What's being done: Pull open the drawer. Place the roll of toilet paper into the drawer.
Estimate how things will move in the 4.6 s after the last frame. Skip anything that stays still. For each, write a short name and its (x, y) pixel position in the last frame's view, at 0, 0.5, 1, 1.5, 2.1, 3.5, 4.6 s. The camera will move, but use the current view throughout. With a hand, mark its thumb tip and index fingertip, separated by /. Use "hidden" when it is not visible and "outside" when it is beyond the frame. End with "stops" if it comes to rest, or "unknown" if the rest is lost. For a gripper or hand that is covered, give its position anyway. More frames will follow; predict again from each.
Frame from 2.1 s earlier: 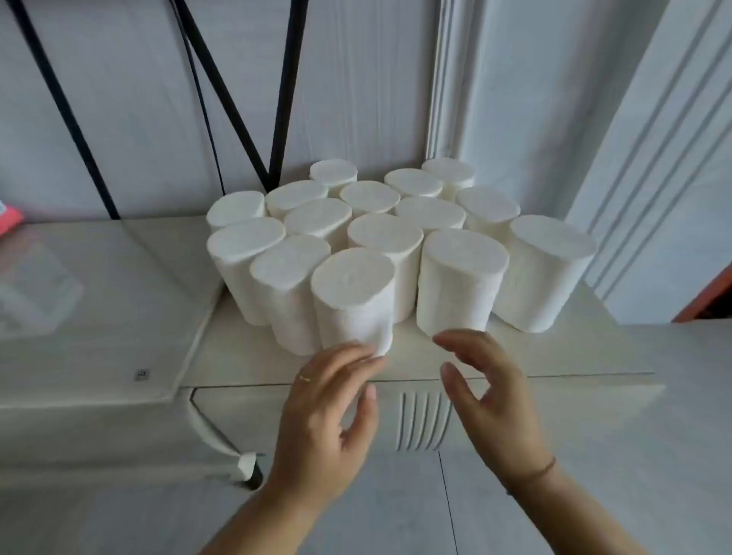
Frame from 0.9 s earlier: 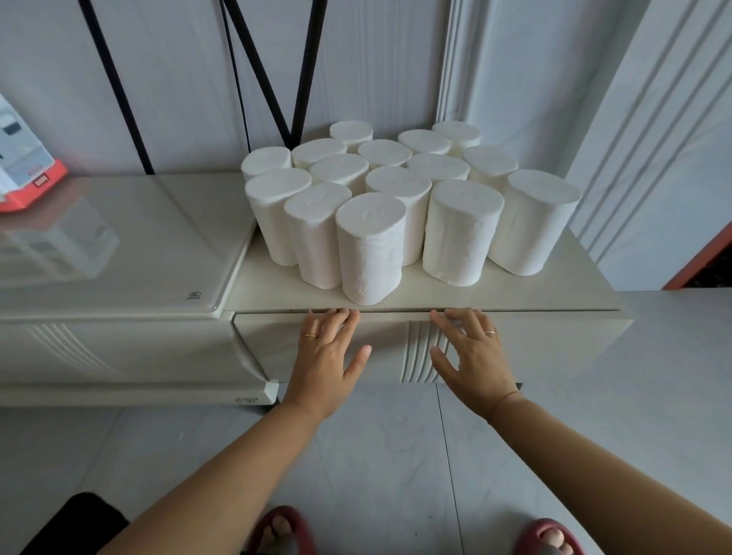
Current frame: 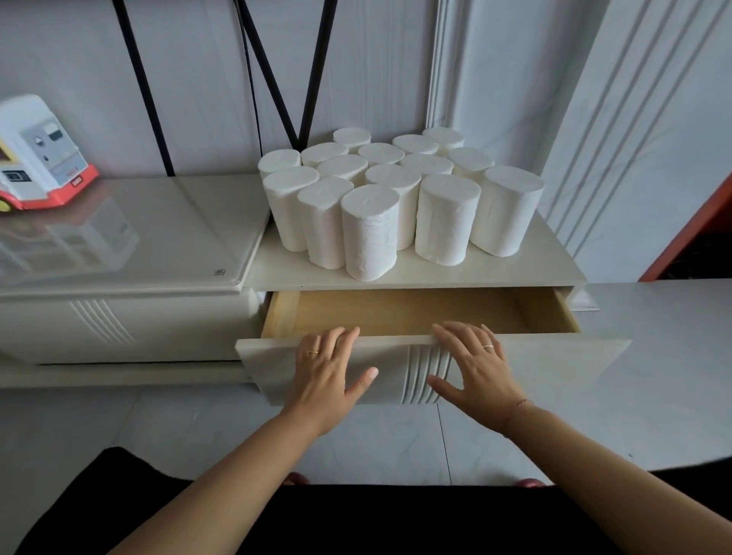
wooden drawer with white front: (423, 338) (427, 361) (428, 380) (420, 392) stops
white toilet paper roll: (371, 232) (371, 232) (371, 232) (371, 232) (364, 245) (305, 332) (302, 324)
white toilet paper roll: (323, 222) (323, 222) (323, 222) (323, 222) (323, 222) (323, 222) (364, 313)
left hand: (371, 363)/(353, 332) (360, 410)/(350, 379) (366, 439)/(354, 434) (336, 333)/(330, 309) (298, 329)/(281, 302) (298, 321)/(298, 298) (299, 320)/(294, 298)
right hand: (427, 372)/(433, 328) (439, 419)/(447, 374) (449, 454)/(453, 419) (365, 265)/(400, 212) (343, 246)/(387, 203) (303, 345)/(319, 307) (348, 342)/(372, 287)

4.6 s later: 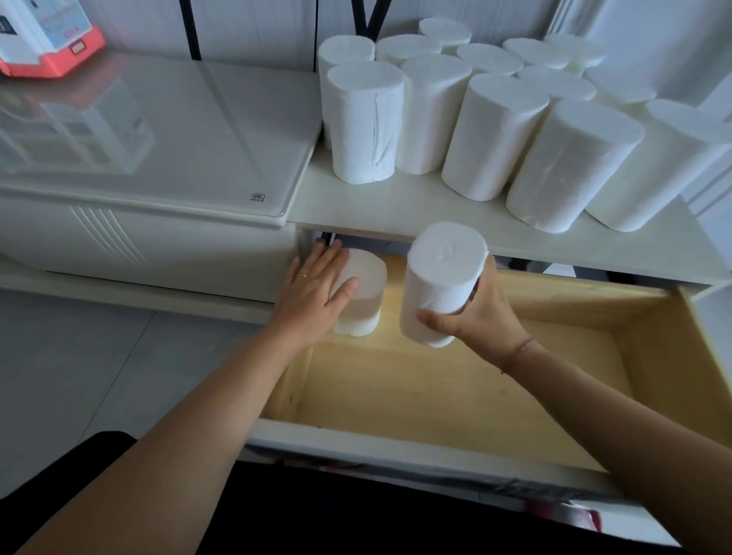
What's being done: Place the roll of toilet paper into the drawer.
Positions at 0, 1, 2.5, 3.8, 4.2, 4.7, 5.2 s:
white toilet paper roll: (440, 281) (417, 323) (346, 342) (350, 335) stops
white toilet paper roll: (365, 121) (365, 121) (365, 121) (356, 113) (382, 167) (428, 281) (420, 307)
right hand: (415, 315)/(455, 248) (415, 334)/(433, 291) (367, 308)/(380, 312) (323, 139)/(386, 114) (356, 205)/(409, 158) (412, 327)/(443, 255) (408, 348)/(440, 277)

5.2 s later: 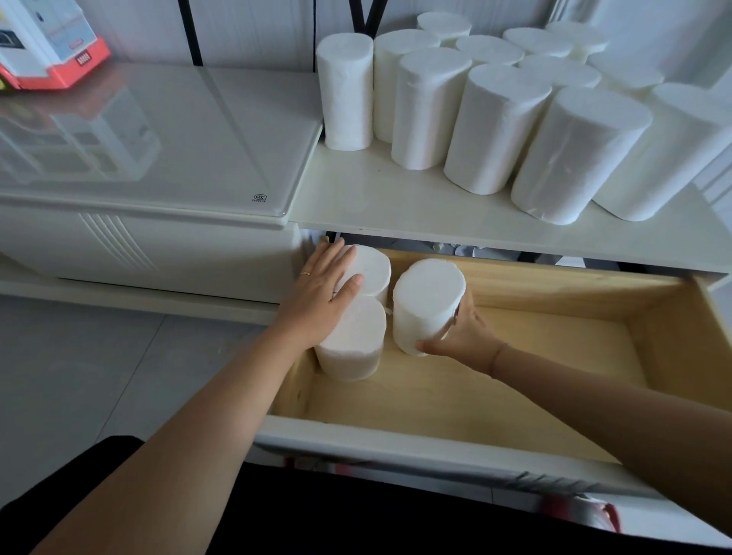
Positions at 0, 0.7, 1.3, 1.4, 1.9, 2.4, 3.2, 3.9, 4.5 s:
white toilet paper roll: (426, 304) (427, 329) (409, 389) (397, 390) (340, 385) stops
white toilet paper roll: (494, 128) (494, 128) (494, 128) (494, 128) (494, 128) (494, 128) (463, 135) (447, 174) (449, 303)
left hand: (357, 273)/(352, 241) (362, 280)/(352, 242) (369, 289)/(363, 247) (372, 290)/(366, 248) (371, 290)/(365, 248) (369, 286)/(362, 247) stops
right hand: (414, 345)/(446, 273) (424, 303)/(422, 298) (409, 386)/(406, 381) (397, 387)/(395, 384) (349, 378)/(355, 398) (391, 277)/(405, 290) (444, 157)/(487, 156) (417, 208)/(450, 153) (437, 341)/(445, 280)

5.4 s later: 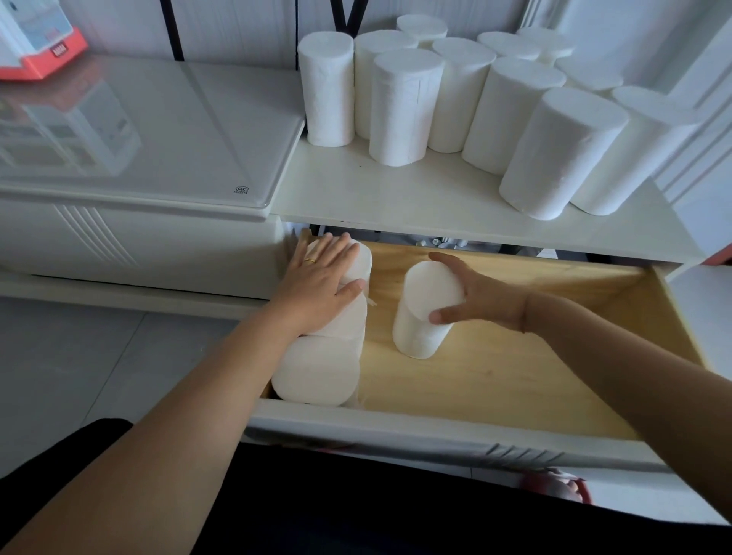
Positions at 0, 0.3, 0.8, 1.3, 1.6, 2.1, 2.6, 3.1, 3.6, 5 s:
white toilet paper roll: (427, 308) (421, 303) (412, 292) (402, 286) (403, 286) (408, 275) stops
white toilet paper roll: (560, 152) (560, 152) (560, 152) (560, 152) (560, 152) (561, 150) (527, 150) (498, 152) (515, 212) (468, 307)
left hand: (359, 274)/(355, 237) (383, 282)/(380, 241) (380, 275)/(373, 235) (378, 275)/(384, 240) (383, 278)/(386, 242) (390, 283)/(388, 241) stops
right hand: (426, 317)/(427, 256) (410, 317)/(427, 254) (404, 305)/(433, 248) (411, 275)/(420, 275) (417, 270)/(426, 276) (527, 188)/(580, 172) (498, 180)/(543, 157) (468, 170)/(515, 123) (482, 248)/(504, 188) (475, 281)/(470, 269)

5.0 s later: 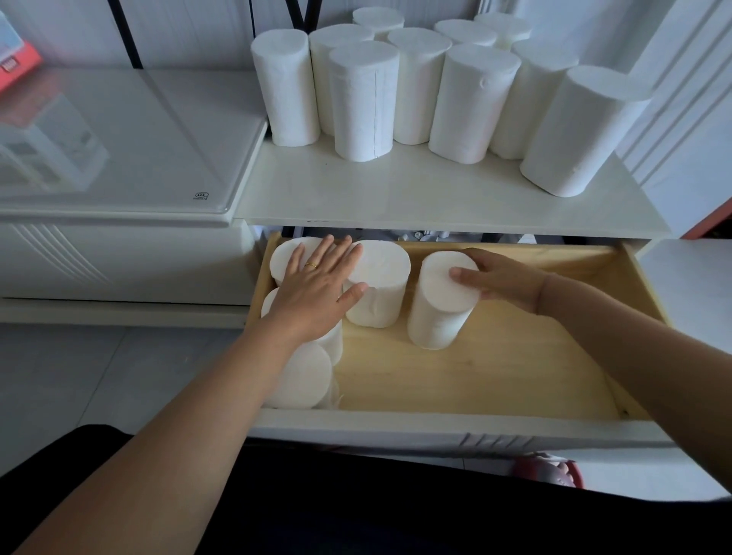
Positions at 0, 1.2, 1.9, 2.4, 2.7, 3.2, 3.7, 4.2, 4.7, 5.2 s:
white toilet paper roll: (443, 299) (376, 329) (382, 327) stops
white toilet paper roll: (364, 101) (364, 101) (364, 101) (363, 95) (364, 94) (391, 143) (450, 197) (445, 284) (441, 292) (438, 299)
left hand: (361, 278)/(357, 238) (361, 277)/(357, 238) (370, 268)/(362, 226) (338, 239)/(318, 198) (342, 240)/(320, 201) (355, 247)/(329, 203) (378, 281)/(370, 237) stops
right hand: (447, 272)/(442, 260) (383, 309)/(389, 319) (386, 183)/(415, 162) (336, 123)/(397, 94) (334, 117)/(397, 83) (364, 174)/(411, 131) (417, 241)/(457, 179) (434, 320)/(453, 255) (438, 336)/(449, 264) (433, 266)/(434, 267)

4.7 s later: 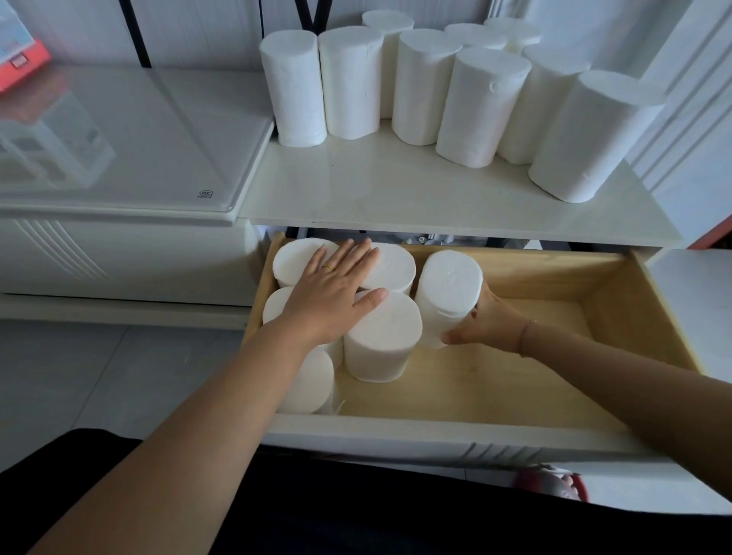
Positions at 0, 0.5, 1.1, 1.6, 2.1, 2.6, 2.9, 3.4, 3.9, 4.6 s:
white toilet paper roll: (446, 296) (443, 303) (455, 375) (429, 385) (400, 384) (376, 383) stops
white toilet paper roll: (594, 136) (594, 136) (594, 136) (594, 136) (594, 136) (594, 136) (594, 136) (591, 134) (543, 138) (517, 183)
left hand: (380, 284)/(376, 239) (381, 285)/(376, 240) (380, 284)/(375, 240) (380, 283)/(374, 240) (379, 283)/(375, 240) (379, 283)/(375, 240) (394, 282)/(388, 239) (423, 286)/(413, 240) stops
right hand: (442, 342)/(455, 269) (439, 270)/(439, 271) (455, 347)/(454, 354) (439, 367)/(452, 397) (419, 383)/(415, 392) (391, 379)/(389, 389) (440, 287)/(445, 294) (560, 168)/(624, 144) (509, 160)/(581, 126) (486, 213)/(530, 166)

